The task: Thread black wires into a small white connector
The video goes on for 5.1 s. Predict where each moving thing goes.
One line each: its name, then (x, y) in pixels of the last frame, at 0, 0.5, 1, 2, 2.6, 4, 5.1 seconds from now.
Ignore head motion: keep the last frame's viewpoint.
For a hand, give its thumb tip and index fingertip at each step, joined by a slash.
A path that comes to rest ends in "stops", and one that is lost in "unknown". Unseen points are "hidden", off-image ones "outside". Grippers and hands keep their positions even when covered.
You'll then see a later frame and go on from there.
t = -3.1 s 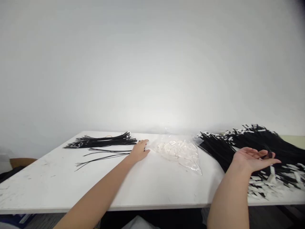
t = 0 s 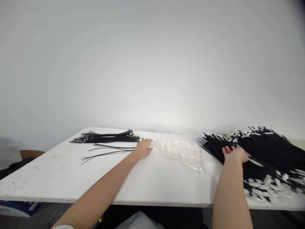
small bunch of black wires: (113, 151) (113, 151) (113, 151) (113, 151) (113, 151) (114, 151) (118, 161)
small white connector: hidden hidden hidden hidden (171, 147) (173, 146) (158, 145)
left hand: (151, 148)/(153, 142) (152, 147)/(153, 141) (152, 148)/(153, 141) (152, 148)/(153, 144) (152, 148)/(153, 144) (149, 150)/(150, 144) (153, 140)/(153, 144)
right hand: (239, 145)/(239, 144) (232, 140)/(260, 145) (235, 142)/(242, 141) (167, 155)/(164, 147) (169, 150)/(168, 148) (169, 147)/(169, 146) (160, 147)/(158, 145)

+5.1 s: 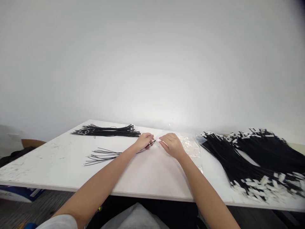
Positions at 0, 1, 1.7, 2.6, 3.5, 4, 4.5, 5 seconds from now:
small bunch of black wires: (119, 154) (153, 149) (162, 176) (151, 182) (147, 164) (151, 174) (144, 179) (139, 173)
small white connector: (160, 141) hidden (167, 135) (159, 144) (157, 151) (158, 142) (161, 141) (164, 139)
left hand: (154, 135)/(154, 140) (159, 143)/(162, 148) (161, 146)/(166, 147) (159, 140)/(157, 141) (136, 121)/(137, 126) (148, 137)/(149, 137) (151, 135)/(146, 139) (144, 128)/(136, 132)
right hand: (162, 143)/(159, 141) (178, 133)/(177, 128) (168, 138)/(166, 134) (161, 146)/(159, 144) (158, 153)/(156, 153) (159, 144)/(157, 142) (160, 142)/(160, 140) (163, 140)/(163, 136)

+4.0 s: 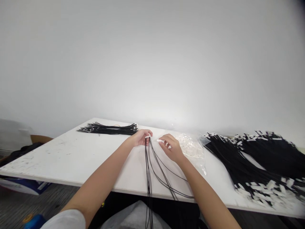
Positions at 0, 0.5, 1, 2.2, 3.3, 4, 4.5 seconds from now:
small bunch of black wires: (152, 173) (145, 177) (141, 171) (151, 181) (153, 179) stops
small white connector: (160, 141) (164, 140) (166, 139) (160, 141) (157, 140) (156, 139) (155, 138)
left hand: (150, 136)/(152, 136) (154, 134)/(148, 138) (147, 127)/(139, 131) (163, 140)/(158, 143) (161, 136)/(159, 140) (161, 133)/(158, 137) (160, 132)/(157, 137)
right hand: (161, 143)/(159, 141) (162, 141)/(162, 139) (166, 140)/(165, 136) (160, 142)/(162, 140) (156, 146)/(157, 149) (156, 142)/(158, 147) (157, 140)/(159, 146)

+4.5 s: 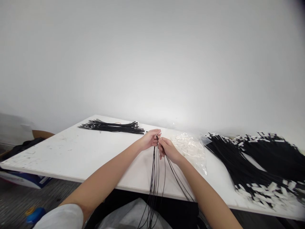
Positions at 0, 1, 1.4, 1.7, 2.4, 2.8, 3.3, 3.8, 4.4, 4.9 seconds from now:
right hand: (159, 139)/(161, 145) (160, 139)/(160, 144) (160, 143)/(160, 143) (161, 141)/(160, 143) (192, 127)/(186, 127) (204, 126)/(203, 124) (174, 135)/(171, 135) (174, 135)/(171, 136) (173, 136)/(170, 139) (172, 137)/(170, 138)

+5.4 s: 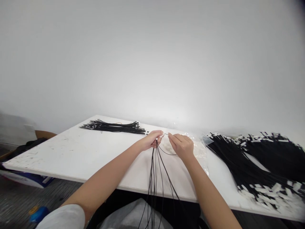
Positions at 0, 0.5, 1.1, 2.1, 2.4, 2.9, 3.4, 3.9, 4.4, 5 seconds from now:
right hand: (171, 138)/(169, 134) (170, 138)/(167, 136) (169, 139)/(166, 137) (161, 153)/(157, 153) (162, 150)/(159, 151) (163, 148)/(160, 149) (193, 129)/(189, 129) (199, 126)/(197, 126) (173, 136)/(172, 137) (173, 136)/(171, 137)

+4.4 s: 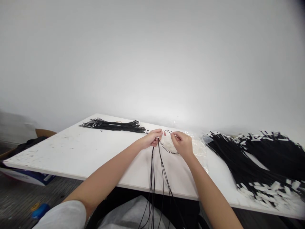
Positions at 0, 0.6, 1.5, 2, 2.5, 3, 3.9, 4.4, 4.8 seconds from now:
right hand: (173, 134)/(172, 136) (173, 135)/(171, 136) (172, 136)/(170, 135) (172, 136)/(169, 136) (172, 136)/(170, 136) (168, 141)/(165, 141) (165, 142)/(159, 143) (165, 141)/(163, 141) (185, 128)/(183, 128)

